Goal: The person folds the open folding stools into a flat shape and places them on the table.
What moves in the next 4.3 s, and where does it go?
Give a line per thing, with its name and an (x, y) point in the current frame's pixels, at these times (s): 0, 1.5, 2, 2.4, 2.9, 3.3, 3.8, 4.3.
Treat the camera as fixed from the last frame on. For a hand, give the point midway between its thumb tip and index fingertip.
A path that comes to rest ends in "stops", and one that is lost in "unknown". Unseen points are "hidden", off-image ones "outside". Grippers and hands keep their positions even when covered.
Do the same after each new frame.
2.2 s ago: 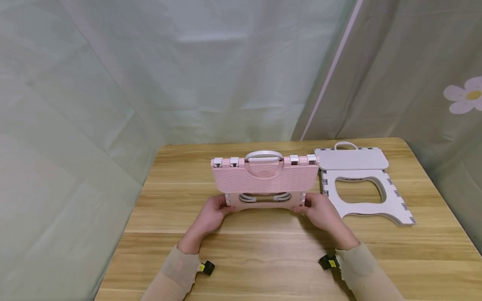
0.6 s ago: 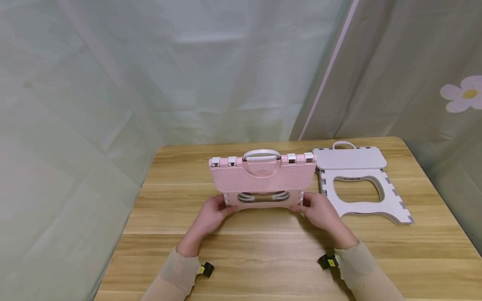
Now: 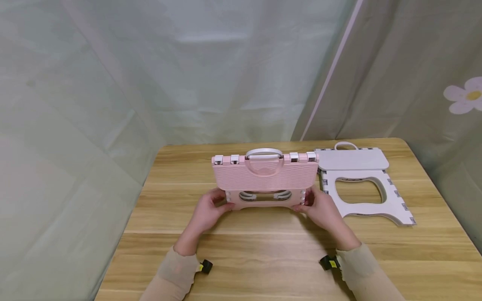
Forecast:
pink and white folding stool: (265, 181) (265, 181) (263, 170) (263, 170) (265, 170) (265, 173) stops

